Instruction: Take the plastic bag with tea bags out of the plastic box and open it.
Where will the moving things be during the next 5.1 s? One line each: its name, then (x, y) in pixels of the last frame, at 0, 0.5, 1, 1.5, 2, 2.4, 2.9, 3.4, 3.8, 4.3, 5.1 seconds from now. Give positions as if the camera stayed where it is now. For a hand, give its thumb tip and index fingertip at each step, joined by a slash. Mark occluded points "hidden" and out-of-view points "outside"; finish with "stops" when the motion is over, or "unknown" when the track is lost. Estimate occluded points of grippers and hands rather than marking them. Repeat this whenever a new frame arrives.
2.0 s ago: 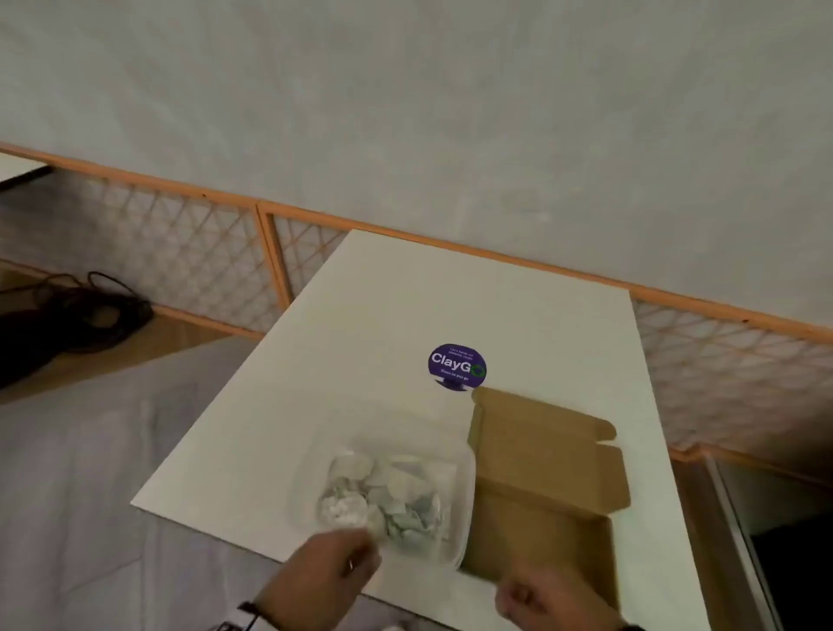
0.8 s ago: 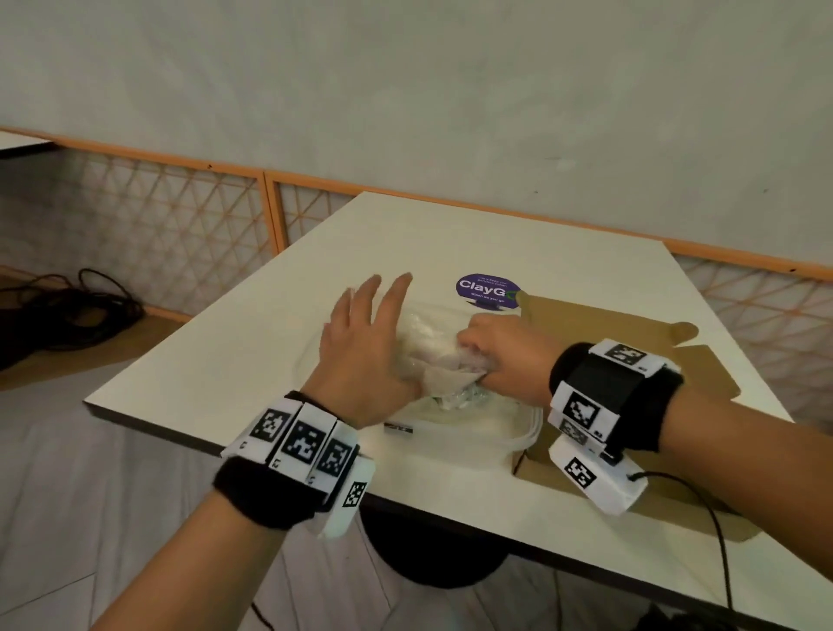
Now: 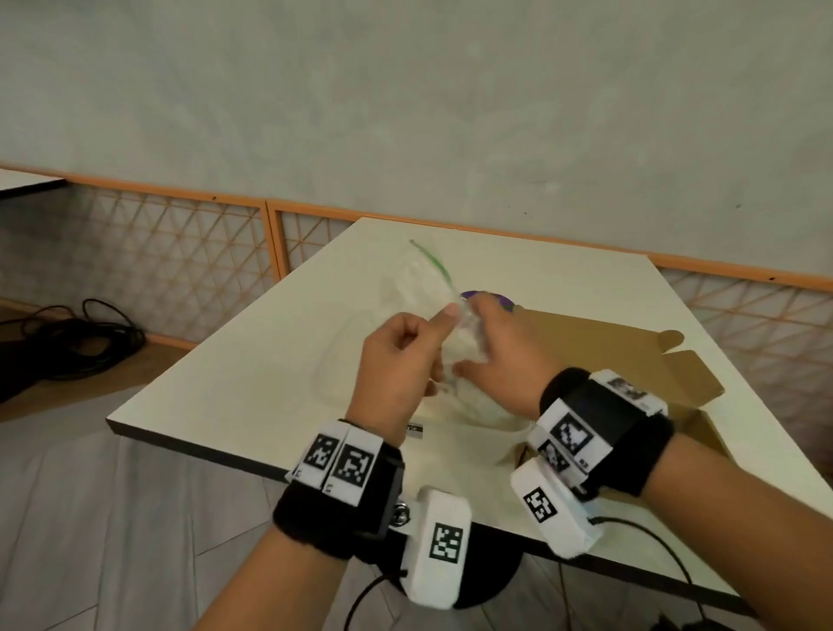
clear zip plastic bag with green seal: (449, 332) (442, 358) (441, 358) (436, 347) (450, 340) (471, 338) (478, 352) (450, 341) (433, 319) (414, 311) (448, 337)
left hand: (454, 313)/(433, 340) (454, 335)/(432, 340) (456, 342)/(457, 342) (447, 333)/(455, 335) (442, 341)/(432, 344) (458, 328)/(460, 323) (447, 327)/(470, 339) (410, 321)/(431, 316) (404, 313)/(418, 314) (396, 353)/(392, 322) (416, 304)/(434, 315)
right hand: (448, 359)/(454, 319) (457, 366)/(464, 355) (452, 362)/(466, 364) (457, 344)/(458, 350) (488, 328)/(479, 341) (522, 304)/(517, 302) (511, 283)/(511, 300) (453, 330)/(466, 347) (470, 334)/(449, 326) (459, 289)/(455, 285) (450, 308)/(454, 324)

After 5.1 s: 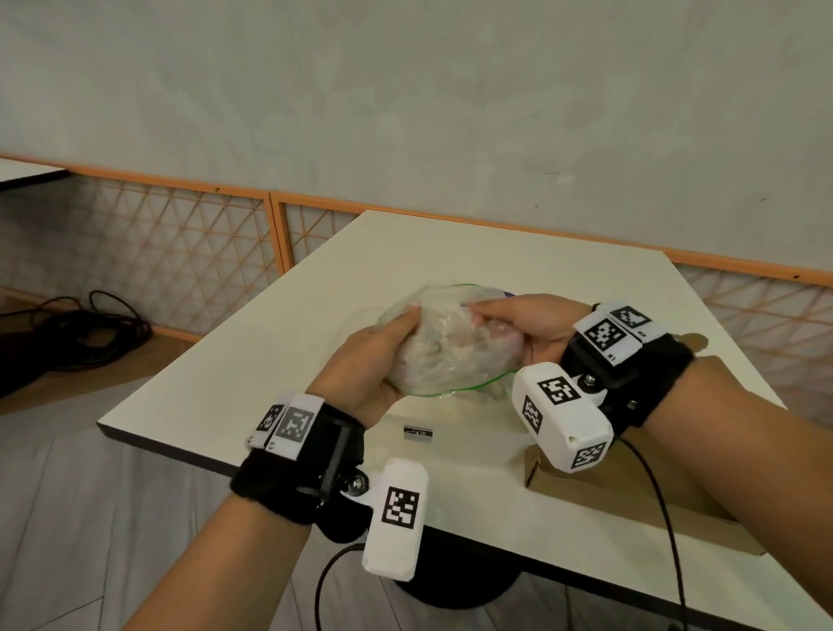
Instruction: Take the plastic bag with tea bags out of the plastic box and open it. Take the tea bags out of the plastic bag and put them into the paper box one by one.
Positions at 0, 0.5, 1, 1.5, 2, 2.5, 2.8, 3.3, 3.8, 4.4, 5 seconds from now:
clear zip plastic bag with green seal: (453, 342) (450, 327) (472, 325) (468, 346) (453, 321) (468, 322) (462, 323) (463, 327) (464, 351) (467, 384) (455, 393)
bunch of white tea bags with strings: hidden hidden hidden (456, 336) (444, 304) (466, 304) (457, 310) (460, 304) (464, 317) (460, 359) (443, 342)
left hand: (419, 307)/(439, 318) (401, 296)/(419, 302) (416, 311)/(406, 315) (411, 315)/(430, 318) (408, 308)/(422, 303) (418, 295)/(437, 310) (422, 308)/(431, 324) (421, 298)/(434, 315) (423, 340)/(441, 333) (439, 360)/(426, 324) (405, 398)/(410, 337)
right hand: (456, 311)/(460, 328) (476, 297)/(485, 324) (524, 341)/(507, 312) (516, 305)/(502, 331) (492, 292)/(498, 313) (521, 319)/(505, 312) (502, 291)/(495, 306) (510, 307)/(510, 299) (460, 332)/(450, 298) (464, 365)/(446, 336) (460, 334)/(455, 319)

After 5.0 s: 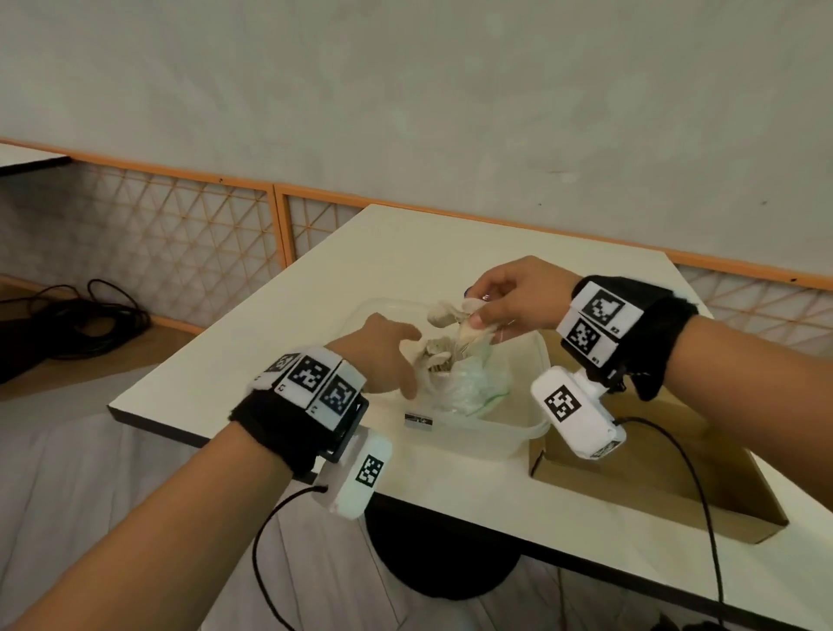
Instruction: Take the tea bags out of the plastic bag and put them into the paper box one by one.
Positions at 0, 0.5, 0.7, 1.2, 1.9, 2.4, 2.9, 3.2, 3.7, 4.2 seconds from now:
bunch of white tea bags with strings: (453, 333) (428, 325) (422, 319) (420, 321) (390, 307) (411, 307) (449, 312) (451, 307) (456, 291) (597, 339)
left hand: (413, 388)/(418, 329) (435, 323)/(437, 314) (423, 310)/(434, 313) (430, 279)/(446, 296) (397, 290)/(406, 289) (437, 298)/(441, 299) (456, 268)/(478, 291) (479, 303)/(480, 297) (483, 283)/(489, 287) (636, 329)/(654, 326)
right hand: (469, 326)/(465, 310) (472, 358)/(470, 327) (436, 377)/(453, 363) (463, 292)/(469, 299) (470, 311)/(471, 314) (456, 310)/(479, 305) (456, 305)/(449, 296) (476, 264)/(472, 267) (623, 502)/(602, 481) (613, 475)/(611, 412)

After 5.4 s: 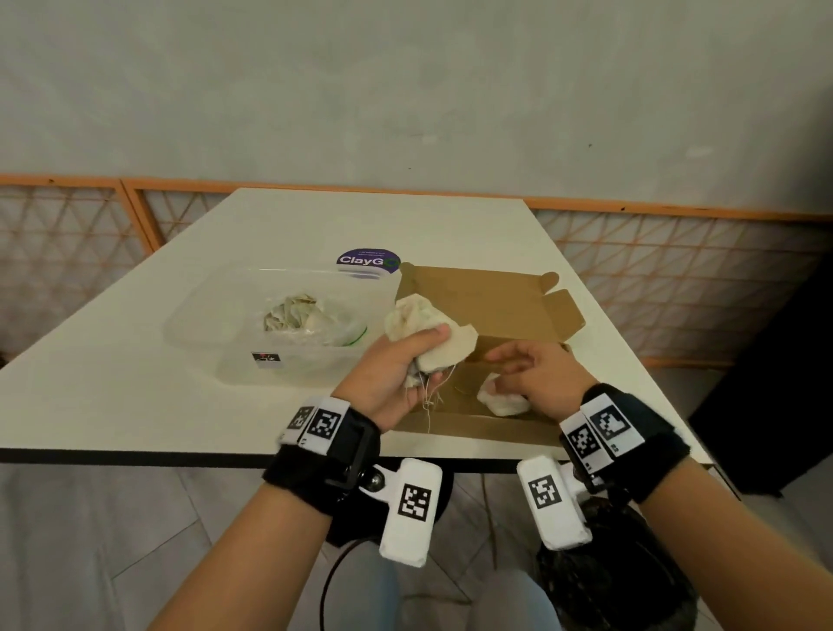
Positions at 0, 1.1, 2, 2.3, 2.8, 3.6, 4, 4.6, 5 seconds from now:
bunch of white tea bags with strings: (427, 333) (435, 324) (446, 329) (440, 327) (445, 328) (427, 321) stops
white tea bag: (501, 396) (498, 362) (482, 351) (507, 337) (492, 351) (460, 325) (465, 330) (468, 328) (501, 327)
white tea bag: hidden (457, 394) (457, 394) (457, 394) (457, 394) (453, 392) (509, 318) (504, 358) (501, 381)
left hand: (450, 329)/(452, 325) (464, 319)/(454, 314) (478, 332)/(473, 320) (466, 335)/(459, 318) (476, 333)/(471, 320) (455, 324)/(450, 311) (463, 328)/(451, 309) (469, 329)/(465, 316) (464, 331)/(457, 320)
right hand: (483, 386)/(481, 362) (495, 342)/(495, 345) (492, 345)/(495, 342) (525, 323)/(529, 322) (504, 334)/(510, 319) (461, 381)/(441, 379) (528, 315)/(519, 302) (471, 327)/(488, 301) (505, 321)/(511, 324)

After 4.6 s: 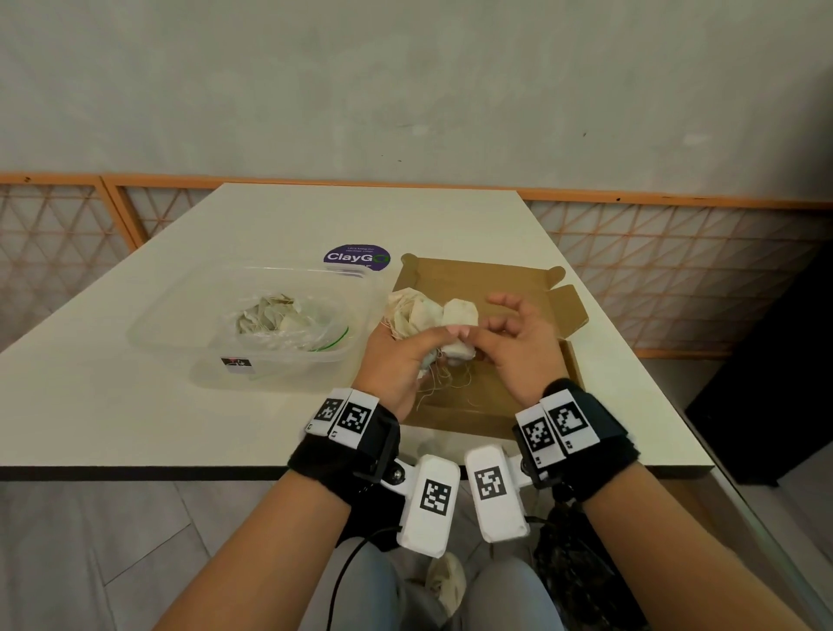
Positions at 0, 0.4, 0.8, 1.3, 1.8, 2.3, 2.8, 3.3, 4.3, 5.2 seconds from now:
white tea bag: (458, 328) (492, 326) (487, 331) (466, 330) (460, 324) (458, 332) (468, 328) (472, 311) (477, 313) (470, 341)
white tea bag: (495, 360) (493, 383) (493, 383) (493, 383) (492, 384) hidden hidden hidden hidden hidden
left hand: (459, 329)/(454, 315) (453, 331)/(446, 319) (447, 329)/(448, 323) (456, 327)/(435, 310) (449, 324)/(434, 311) (448, 304)/(437, 302) (450, 319)/(449, 311) (425, 294)/(440, 306) (449, 327)/(452, 320) (475, 339)/(458, 324)
right hand: (461, 327)/(479, 299) (497, 320)/(503, 323) (490, 324)/(495, 324) (468, 328)/(462, 320) (480, 380)/(488, 364) (456, 326)/(459, 321) (462, 324)/(466, 335) (475, 303)/(480, 300) (475, 307)/(474, 304) (469, 322)/(466, 330)

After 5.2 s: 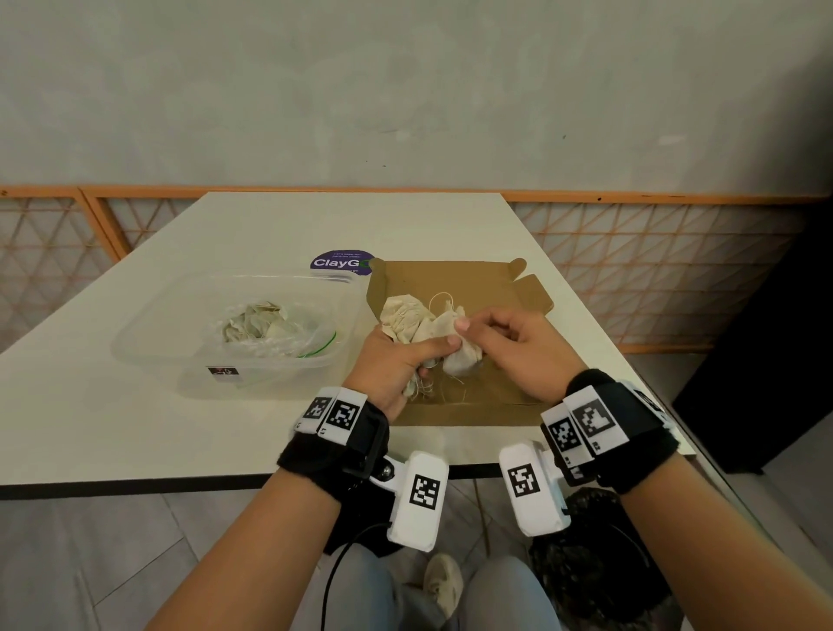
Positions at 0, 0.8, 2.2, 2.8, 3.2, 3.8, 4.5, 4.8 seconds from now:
bunch of white tea bags with strings: (409, 324) (396, 326) (426, 326) (343, 346) (334, 340) (350, 353) stops
white tea bag: (457, 342) (478, 321) (475, 345) (435, 314) (440, 318) (400, 341) (394, 341) (397, 348)
left hand: (461, 339)/(444, 325) (427, 319)/(425, 321) (469, 344)/(461, 325) (382, 334)/(365, 342) (368, 335)/(344, 331) (388, 360)/(369, 341) stops
right hand: (455, 323)/(452, 331) (488, 330)/(489, 327) (471, 338)/(464, 318) (441, 309)/(441, 304) (446, 315)/(443, 308) (408, 338)/(409, 328) (423, 345)/(434, 342) (407, 357)/(417, 359)

